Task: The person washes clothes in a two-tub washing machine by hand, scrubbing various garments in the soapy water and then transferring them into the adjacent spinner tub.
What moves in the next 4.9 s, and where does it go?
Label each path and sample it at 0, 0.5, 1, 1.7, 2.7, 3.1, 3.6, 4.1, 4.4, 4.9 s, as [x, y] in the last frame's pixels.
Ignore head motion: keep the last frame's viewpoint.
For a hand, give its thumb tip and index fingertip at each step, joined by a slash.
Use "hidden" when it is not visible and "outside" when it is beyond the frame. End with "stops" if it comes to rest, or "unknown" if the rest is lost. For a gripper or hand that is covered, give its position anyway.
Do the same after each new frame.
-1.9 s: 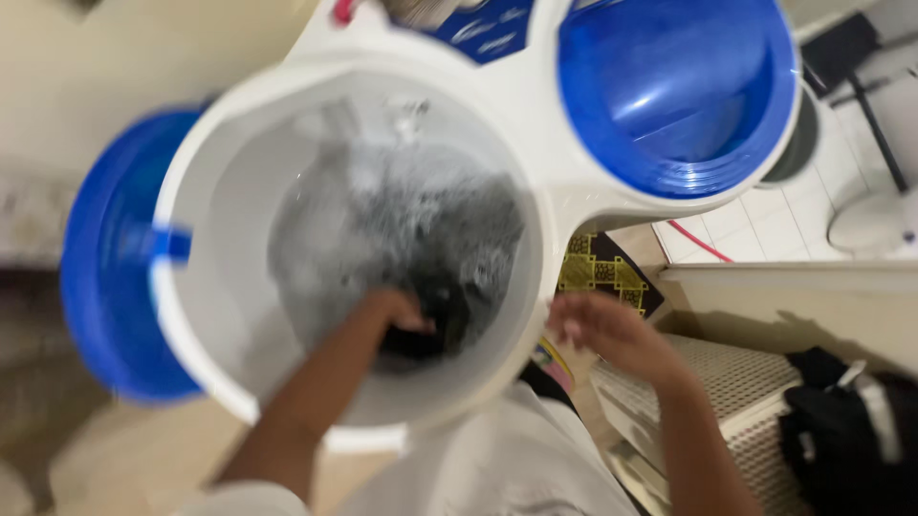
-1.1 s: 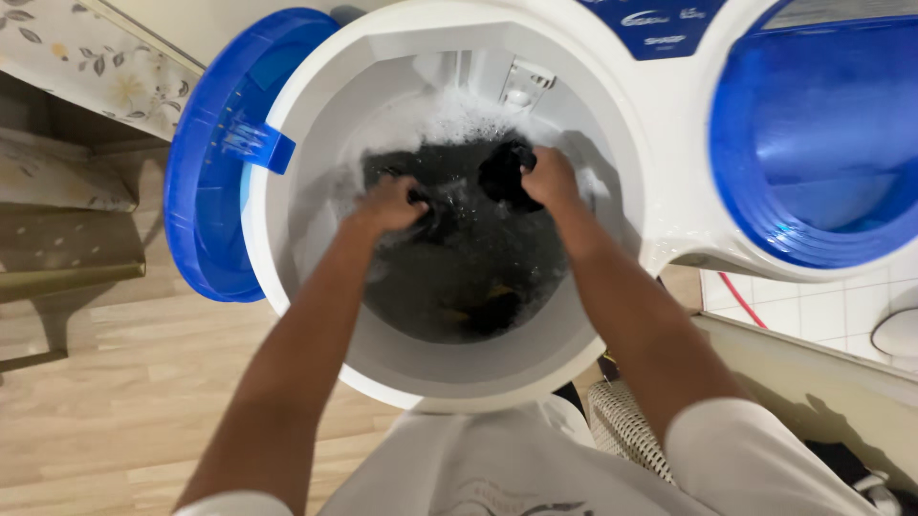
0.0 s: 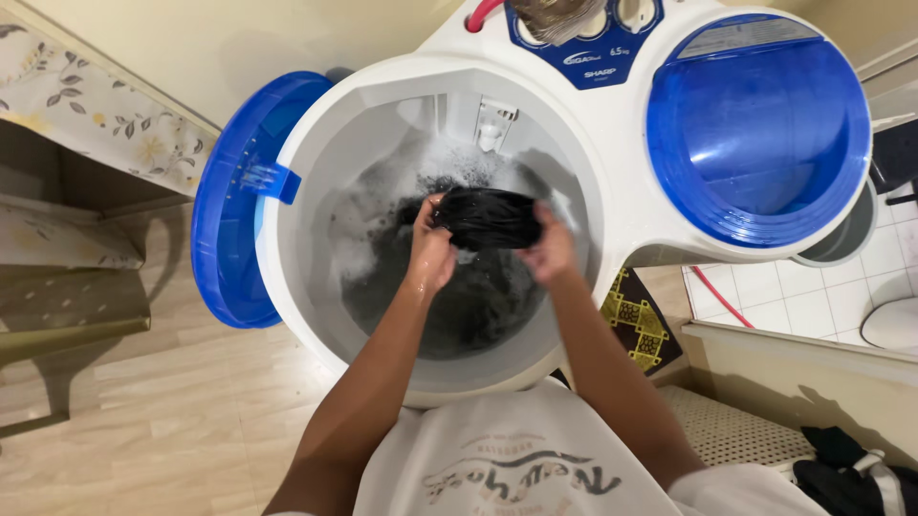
small black garment: [488, 218] [481, 215] [464, 192] [476, 259] hidden hidden hidden hidden hidden hidden
small black garment: hidden hidden hidden hidden hidden hidden [439, 302] [453, 174] [449, 214] [465, 227]
left hand: [462, 228]/[459, 202] [459, 263]/[475, 233] [473, 197]/[478, 180] [471, 262]/[481, 258] [476, 232]/[462, 191] [477, 305]/[462, 289] [464, 296]/[456, 278] [396, 196]/[401, 176] [424, 250]/[427, 240] [456, 197]/[454, 201]
right hand: [539, 195]/[520, 198] [472, 189]/[466, 192] [478, 154]/[464, 164] [477, 239]/[471, 237] [699, 372]/[703, 349] [718, 433]/[701, 416] [547, 291]/[537, 279] [497, 197]/[503, 168] [493, 253]/[487, 226] [469, 257]/[462, 217]

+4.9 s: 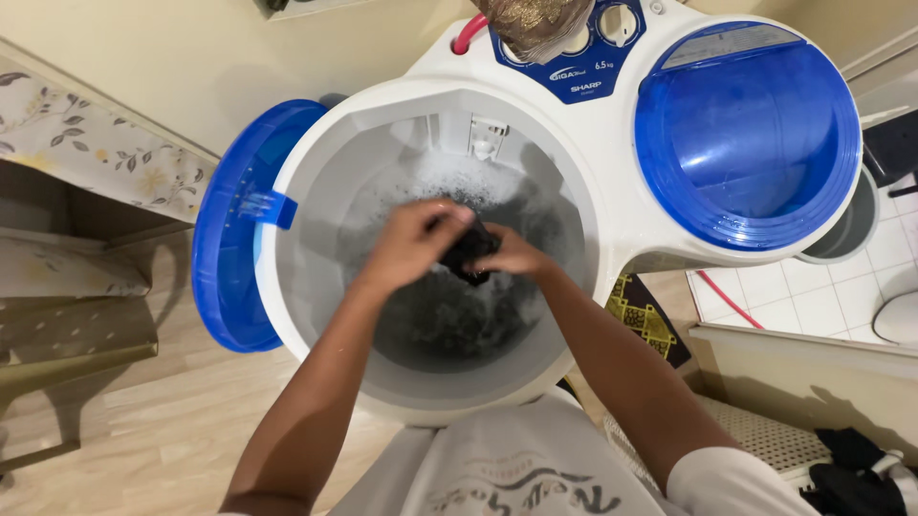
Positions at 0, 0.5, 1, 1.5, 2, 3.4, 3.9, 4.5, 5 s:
small black garment: [468, 247] [453, 237] [485, 222] [476, 276] [464, 274] hidden hidden hidden hidden
black garment: hidden hidden hidden hidden hidden hidden hidden [425, 296] [430, 210]
left hand: [457, 220]/[455, 223] [390, 210]/[453, 207] [472, 222]/[468, 207] [511, 322]/[511, 320] [494, 319]/[496, 321] [427, 253]/[425, 240] [450, 258]/[442, 247] [448, 285]/[437, 270] [393, 189]/[382, 179]
right hand: [473, 275]/[463, 236] [446, 272]/[455, 210] [521, 179]/[508, 186] [428, 275]/[422, 275] [445, 259]/[443, 256] [650, 374]/[643, 356] unknown

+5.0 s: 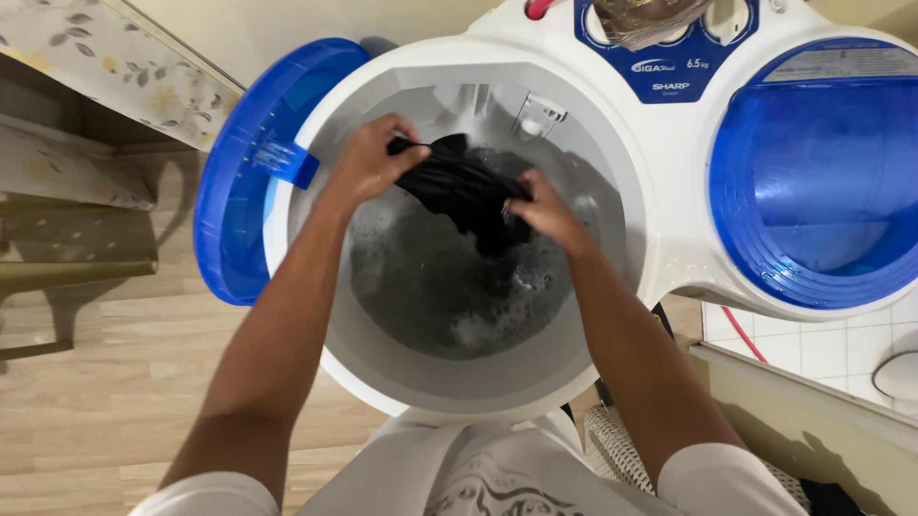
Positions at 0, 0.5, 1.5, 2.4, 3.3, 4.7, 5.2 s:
black garment: [462, 189] [476, 229] [491, 228] [504, 200] [535, 218] [477, 291] [664, 269]
left hand: [428, 162]/[417, 147] [447, 285]/[446, 261] [435, 199]/[432, 197] [471, 250]/[430, 193] [488, 272]/[471, 221] [512, 342]/[531, 342] [653, 292]/[662, 188]
right hand: [504, 203]/[515, 184] [499, 251]/[507, 235] [545, 218]/[560, 202] [522, 225]/[535, 165] [610, 194]/[555, 173] [463, 263]/[467, 254] [612, 305]/[663, 225]

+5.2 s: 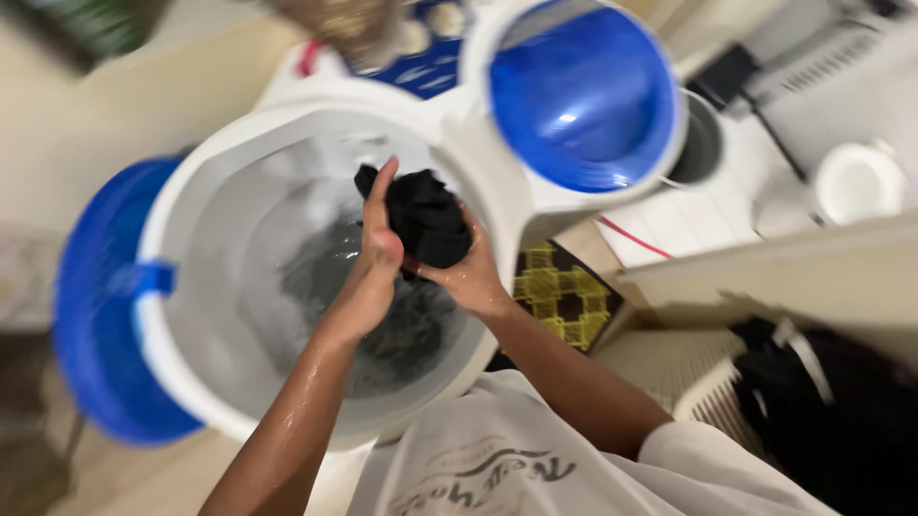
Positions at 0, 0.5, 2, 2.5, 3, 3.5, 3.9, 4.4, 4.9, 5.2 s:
black garment: [423, 218] [828, 64] hidden hidden hidden hidden hidden hidden hidden hidden
large black garment with yellow print: hidden hidden hidden [370, 353] [326, 261] [344, 280] [292, 265] [344, 223] [358, 265] [380, 252]
left hand: [374, 235]/[379, 166] [490, 295]/[491, 267] [425, 364]/[421, 358] [343, 326]/[349, 317] [270, 273]/[270, 246] [370, 364]/[377, 339] [311, 233]/[296, 206] [304, 320]/[291, 288] [306, 270]/[318, 249] [332, 326]/[316, 287]
right hand: [416, 263]/[431, 189] [831, 70]/[883, 67] [562, 337]/[534, 317] [416, 334]/[387, 300] [381, 215]/[366, 191] [406, 289]/[397, 267] [388, 317]/[367, 239] [354, 182]/[325, 182] [396, 240]/[372, 237] [401, 219]/[375, 217]

